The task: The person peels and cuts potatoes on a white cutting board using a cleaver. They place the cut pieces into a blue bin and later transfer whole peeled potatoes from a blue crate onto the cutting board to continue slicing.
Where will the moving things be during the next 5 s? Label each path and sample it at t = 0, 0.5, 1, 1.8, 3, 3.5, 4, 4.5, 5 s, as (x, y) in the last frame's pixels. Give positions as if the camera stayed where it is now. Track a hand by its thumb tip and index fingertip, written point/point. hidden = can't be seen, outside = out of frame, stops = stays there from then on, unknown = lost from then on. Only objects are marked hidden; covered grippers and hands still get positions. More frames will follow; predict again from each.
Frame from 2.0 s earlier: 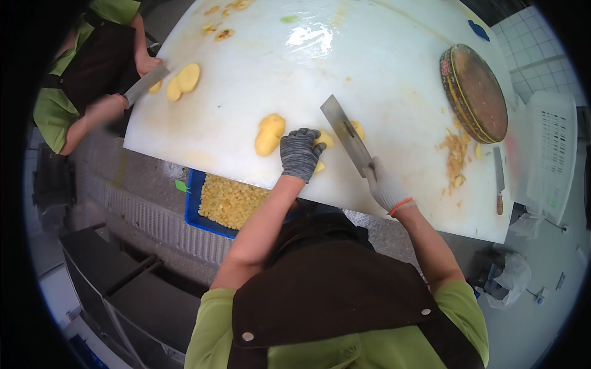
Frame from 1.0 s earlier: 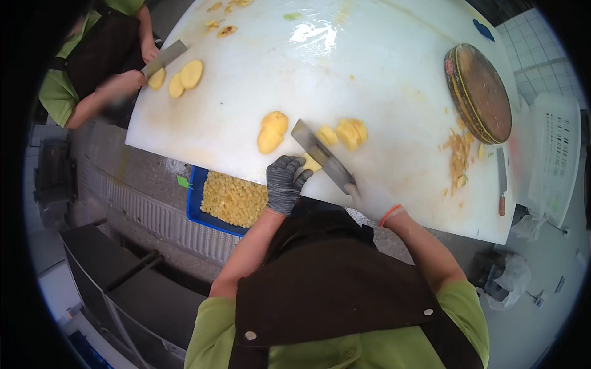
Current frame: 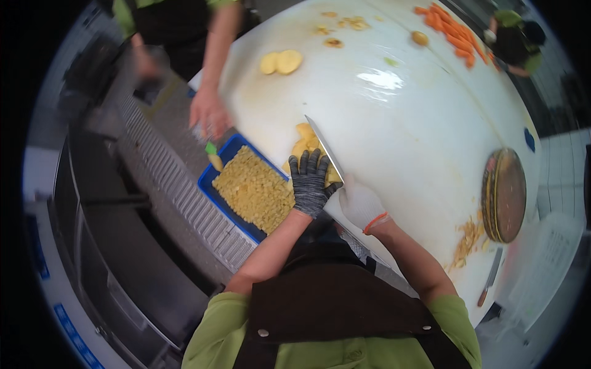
cleaver with wooden handle: (326, 152) (284, 160) (263, 179) (410, 213) (418, 222) hidden hidden hidden hidden
bunch of potato slices: (309, 152) (262, 159) (241, 159) hidden hidden hidden hidden hidden hidden
left hand: (338, 185)/(325, 157) (273, 185)/(258, 169) (222, 213)/(210, 206) (288, 167)/(291, 156) (389, 276)/(397, 276) (403, 313)/(406, 312) (433, 332)/(438, 330) (420, 353)/(421, 349) (425, 350)/(425, 348)
right hand: (343, 191)/(347, 185) (307, 189)/(307, 183) (291, 196)/(296, 190) (381, 239)/(390, 224) (363, 295)/(366, 293) (366, 343)/(365, 342) (352, 351)/(349, 348) (363, 357)/(360, 353) (389, 363)/(387, 360)

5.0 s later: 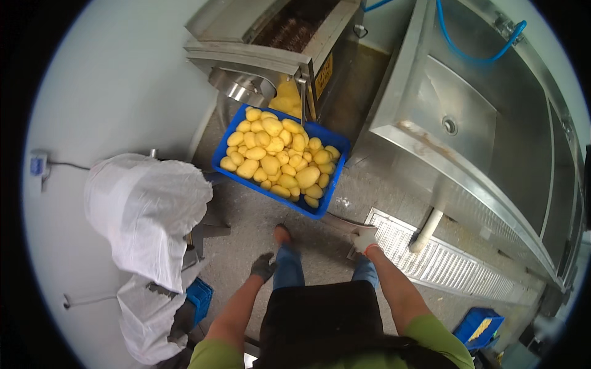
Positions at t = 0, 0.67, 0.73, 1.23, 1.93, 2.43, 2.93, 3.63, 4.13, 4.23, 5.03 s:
blue crate of whole peeled potatoes: (281, 159) (280, 159) (280, 159) (280, 175) (292, 190) (282, 184) (285, 188) (287, 188) (297, 191) (300, 193) (328, 223)
left hand: (276, 264)/(270, 254) (279, 197)/(279, 198) (278, 198)/(279, 198) (266, 213)/(265, 212) (230, 141)/(225, 135) (209, 142)/(210, 140) (218, 167)/(220, 161) (226, 168)/(229, 159) (236, 164)/(242, 157) (242, 167)/(249, 161) (237, 92)/(243, 90)
right hand: (351, 235)/(352, 234) (324, 204)/(333, 200) (325, 206)/(333, 202) (305, 237)/(312, 232) (302, 254)/(307, 256) (303, 251)/(306, 254) (317, 253)/(324, 255) (317, 253)/(324, 257) (304, 262)/(314, 265) (280, 252)/(290, 256) (138, 184)/(130, 187)

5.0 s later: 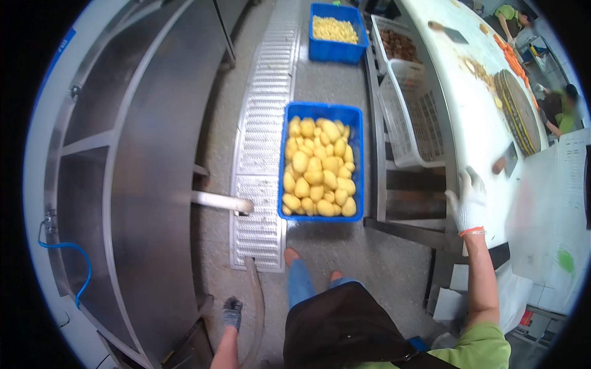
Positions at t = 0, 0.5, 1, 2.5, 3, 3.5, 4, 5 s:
peeled potato: hidden hidden hidden hidden hidden hidden (344, 131) (400, 34)
peeled potato: hidden hidden hidden hidden hidden (357, 169) (353, 170) (408, 40)
left hand: (242, 303)/(236, 297) (132, 193)/(113, 171) (120, 201)/(105, 177) (196, 118)/(195, 115) (313, 89)/(316, 90) (347, 128)/(356, 127) (334, 137)/(346, 134) (394, 33)/(405, 32)
right hand: (454, 195)/(463, 173) (459, 188)/(462, 170) (459, 184)/(463, 166) (450, 163)/(457, 161) (428, 149)/(440, 149) (355, 164)/(362, 177) (347, 160)/(353, 173) (405, 36)/(420, 47)

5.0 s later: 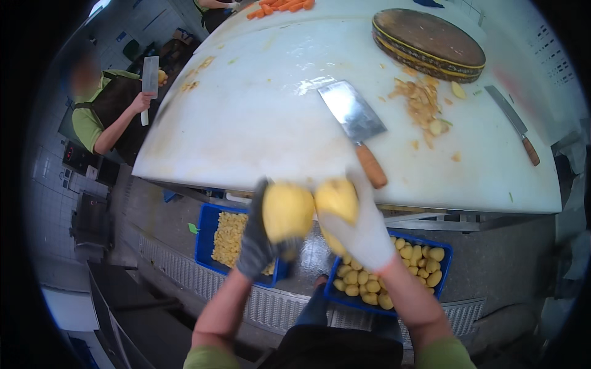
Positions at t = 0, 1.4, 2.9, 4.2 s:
peeled potato: (288, 212) hidden hidden (204, 126)
peeled potato: (336, 210) hidden hidden (224, 108)
long peeled potato: hidden (386, 252) (334, 287) hidden
peeled potato: hidden (385, 295) (374, 266) (275, 113)
left hand: (299, 235)/(266, 185) (388, 269)/(391, 249) (330, 281)/(336, 284) (313, 281)/(318, 269)
right hand: (325, 217)/(353, 175) (426, 272)/(434, 269) (370, 272)/(379, 265) (380, 307)/(381, 308)

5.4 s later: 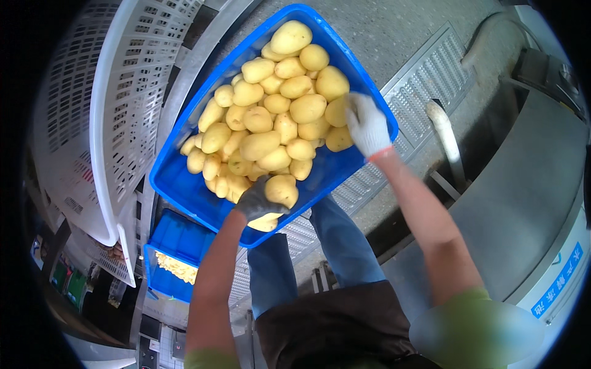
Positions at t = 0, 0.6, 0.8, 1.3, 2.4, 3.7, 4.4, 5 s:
large peeled potato: (265, 220) (259, 256) (229, 342) hidden hidden hidden hidden hidden
round peeled potato: (339, 111) (296, 220) (294, 299) (68, 299) hidden hidden hidden hidden
plump peeled potato: hidden hidden hidden hidden (293, 38) (269, 240) (266, 275) outside
long peeled potato: hidden hidden hidden hidden hidden (280, 80) (295, 150) outside
left hand: (287, 211)/(272, 178) (242, 257)/(263, 232) (220, 335)/(235, 289) unknown
right hand: (347, 109)/(349, 94) (291, 213)/(279, 202) (276, 307)/(262, 289) unknown

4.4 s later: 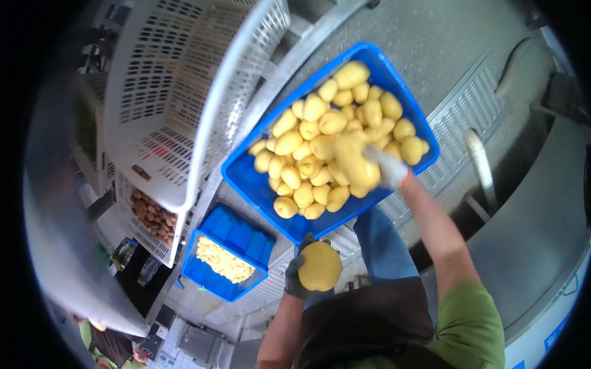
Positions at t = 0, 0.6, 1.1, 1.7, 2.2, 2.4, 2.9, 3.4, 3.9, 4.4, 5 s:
cleaver with wooden handle: (53, 250) (53, 250) (53, 250) (53, 250) (53, 250) (53, 250) (53, 250) (53, 250) (53, 250) (53, 250) (61, 239)
plump peeled potato: (319, 266) (188, 342) (89, 278) (87, 291) stops
long peeled potato: (358, 164) (174, 355) (67, 245) (52, 231) stops
large oblong peeled potato: (351, 75) (351, 75) (351, 75) (351, 75) (351, 75) (349, 79) (333, 138) (300, 233) (206, 347) (93, 293) (93, 293)
oval peeled potato: hidden hidden hidden hidden hidden hidden hidden (314, 154) (272, 312) (83, 221) (83, 221)
left hand: (301, 258)/(313, 235) (164, 359)/(161, 338) (92, 272)/(78, 282) (195, 335)/(186, 328) (323, 264)/(322, 253) (321, 258)/(320, 250) (322, 211)/(315, 195) (285, 234)/(306, 217) (192, 351)/(211, 313) (116, 293)/(100, 300) (120, 295)/(107, 297)
right hand: (365, 151)/(356, 146) outside/(152, 331) (83, 268)/(57, 251) (306, 276)/(309, 269) (388, 136)/(392, 126) (359, 92)/(356, 79) (340, 153)/(345, 135) (323, 171)/(320, 149) (243, 367)/(214, 329) (90, 288)/(73, 279) (83, 253)/(73, 248)

